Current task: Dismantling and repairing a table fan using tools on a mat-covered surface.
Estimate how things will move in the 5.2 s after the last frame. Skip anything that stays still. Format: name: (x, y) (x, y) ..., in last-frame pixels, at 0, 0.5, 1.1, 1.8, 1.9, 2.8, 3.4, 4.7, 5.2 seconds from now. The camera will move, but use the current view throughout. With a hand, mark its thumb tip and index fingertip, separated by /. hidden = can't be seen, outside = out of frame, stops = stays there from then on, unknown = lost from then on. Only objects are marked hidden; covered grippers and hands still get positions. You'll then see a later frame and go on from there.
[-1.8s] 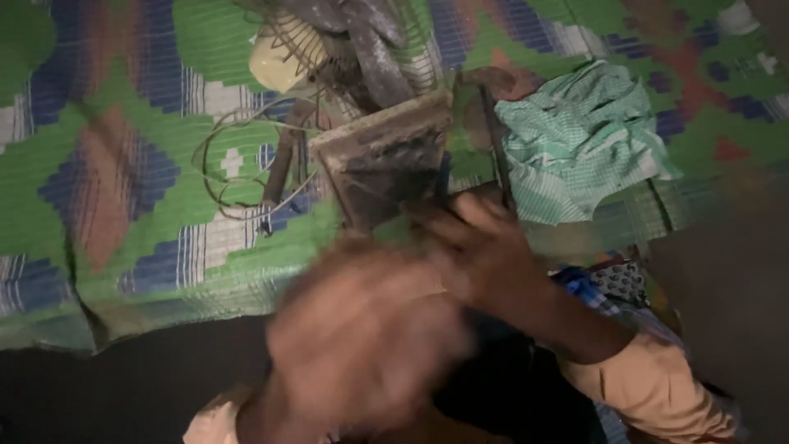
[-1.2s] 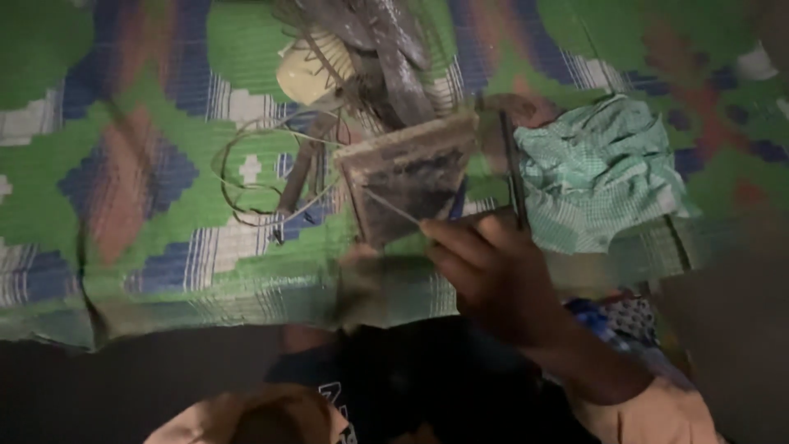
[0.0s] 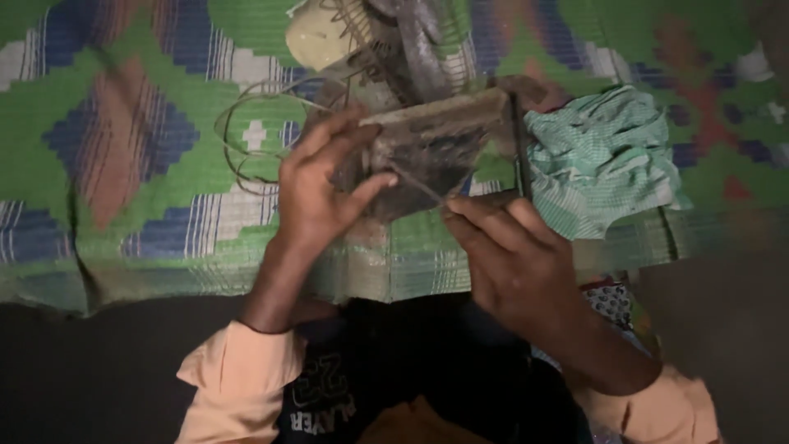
black-handled screwdriver: (446, 206) (443, 208) (449, 226) (448, 236) (447, 238) (444, 243) (432, 240) (417, 227) (430, 234)
old table fan: (411, 105) (408, 88) (413, 91) (416, 98) (415, 98) (416, 95) (412, 95) (402, 101) (414, 102)
right hand: (469, 238)/(453, 215) (466, 245)/(453, 213) (463, 250)/(460, 220) (457, 254)/(458, 227) (453, 256)/(453, 228) (449, 263)/(451, 236) (438, 268)/(437, 242) (432, 277)/(423, 231) (434, 263)/(427, 239)

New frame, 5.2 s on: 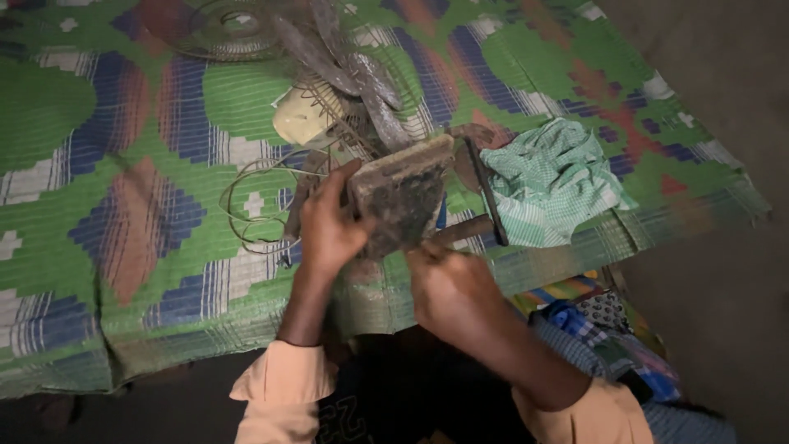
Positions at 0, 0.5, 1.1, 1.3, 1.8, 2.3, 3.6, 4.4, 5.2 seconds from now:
black-handled screwdriver: (413, 247) (439, 248) (410, 255) (407, 255) (397, 247) (406, 255) (413, 246) (416, 250) (406, 255)
left hand: (369, 214)/(353, 159) (383, 222)/(345, 159) (373, 211)/(352, 167) (373, 210)/(351, 166) (376, 214)/(349, 165) (376, 213)/(348, 166) (384, 223)/(347, 169) stops
right hand: (420, 269)/(411, 251) (446, 273)/(441, 239) (417, 276)/(413, 247) (413, 277)/(406, 248) (411, 278)/(403, 248) (414, 276)/(407, 246) (421, 268)/(414, 243) (420, 267)/(416, 243) (413, 273)/(408, 245)

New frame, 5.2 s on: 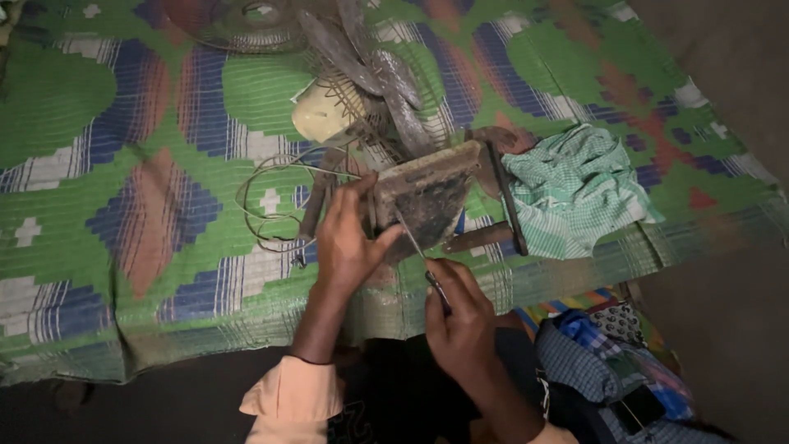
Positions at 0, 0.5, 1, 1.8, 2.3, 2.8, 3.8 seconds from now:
black-handled screwdriver: (428, 269) (412, 273) (442, 261) (457, 258) (439, 265) (429, 273) (426, 266)
old table fan: (406, 148) (401, 147) (405, 149) (394, 129) (396, 141) (391, 155) (394, 157)
left hand: (403, 231)/(370, 177) (401, 229)/(366, 175) (404, 225)/(368, 176) (397, 211)/(364, 170) (391, 210)/(361, 175) (387, 219)/(364, 179) (385, 219)/(366, 181)
right hand: (434, 288)/(430, 259) (425, 291)/(411, 261) (442, 293)/(451, 256) (456, 267)/(463, 246) (443, 279)/(447, 260) (438, 292)/(439, 264) (437, 289)/(431, 256)

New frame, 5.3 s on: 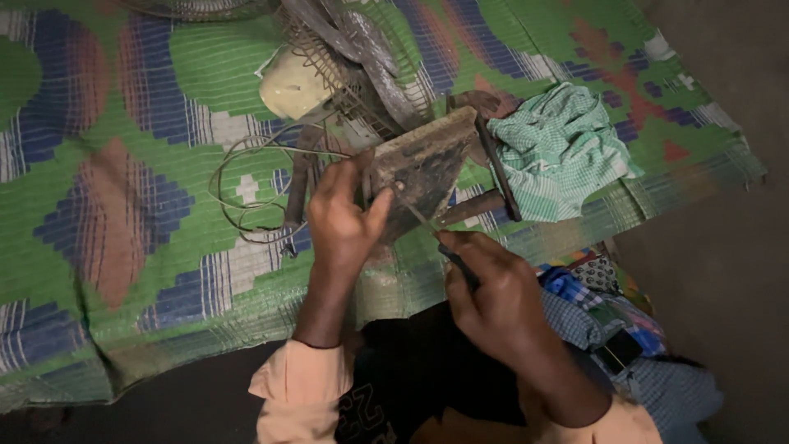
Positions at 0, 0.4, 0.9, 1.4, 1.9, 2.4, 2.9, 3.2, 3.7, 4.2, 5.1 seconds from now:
black-handled screwdriver: (440, 243) (450, 244) (436, 234) (426, 230) (441, 250) stops
old table fan: (392, 121) (400, 120) (399, 122) (393, 126) (407, 126) (403, 122) stops
left hand: (389, 193)/(366, 153) (392, 190)/(361, 149) (410, 179)/(376, 143) (403, 181)/(366, 152) (397, 197)/(380, 143) (394, 193)/(371, 138) (397, 205)/(401, 209) (398, 203)/(401, 205) (403, 203)/(404, 207) (395, 203)/(406, 192) (396, 208)/(394, 186)
right hand: (456, 270)/(444, 234) (461, 266)/(461, 214) (447, 258)/(434, 231) (450, 268)/(431, 231) (466, 263)/(447, 228) (452, 272)/(446, 221) (447, 272)/(458, 221) (452, 272)/(450, 232) (444, 276)/(458, 228) (445, 269)/(454, 249) (447, 270)/(453, 246)

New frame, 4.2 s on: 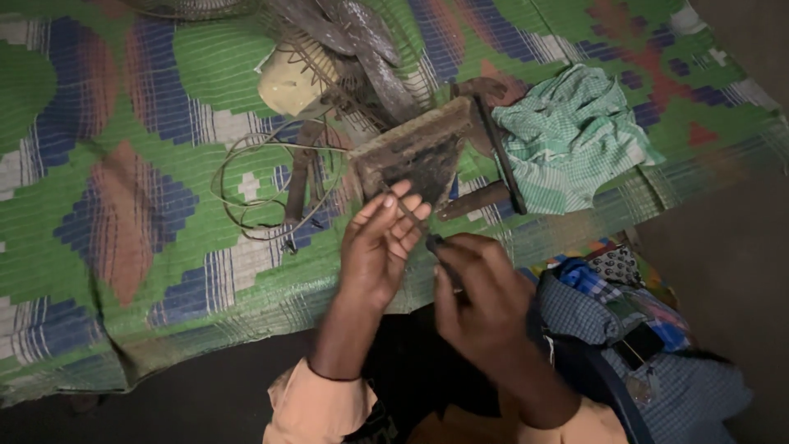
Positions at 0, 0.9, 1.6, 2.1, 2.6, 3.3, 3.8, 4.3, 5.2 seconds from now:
small screw with round washer: (380, 174) (381, 179) hidden hidden hidden hidden hidden hidden (372, 188)
left hand: (392, 199)/(404, 188) (393, 205)/(393, 182) (397, 204)/(394, 184) (399, 204)/(396, 185) (395, 206)/(396, 195) (397, 205)/(404, 193) (398, 205)/(403, 201) (396, 207)/(403, 196) (364, 192)/(384, 189)

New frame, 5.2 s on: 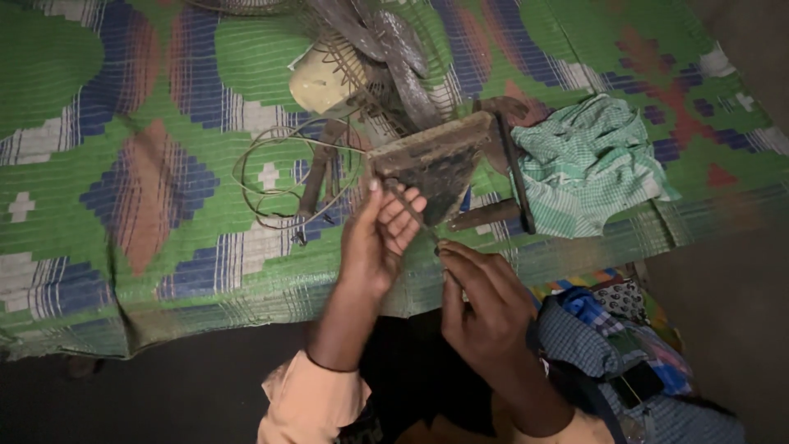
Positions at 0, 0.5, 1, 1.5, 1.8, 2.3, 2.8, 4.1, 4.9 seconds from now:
black-handled screwdriver: (438, 247) (460, 263) (470, 241) (459, 243) (463, 245) (510, 234) (539, 206) (527, 201) (509, 201)
old table fan: (408, 122) (408, 122) (408, 122) (408, 122) (408, 122) (434, 115) (428, 101) (426, 105) (420, 106)
small screw with round washer: (390, 184) (386, 193) (343, 240) (329, 247) (336, 240) (345, 232) (358, 221) stops
left hand: (381, 188)/(401, 188) (380, 202)/(391, 190) (340, 241)/(344, 229) (331, 243)/(333, 238) (335, 243)/(332, 236) (408, 202)/(393, 187) (482, 149)/(470, 100) (476, 149)/(466, 107) (471, 144)/(457, 108)
right hand: (449, 266)/(448, 249) (471, 285)/(474, 269) (481, 254)/(486, 235) (465, 256)/(471, 242) (466, 258)/(473, 243) (501, 254)/(511, 234) (544, 224)/(553, 199) (528, 221)/(530, 184) (512, 216)/(504, 182)

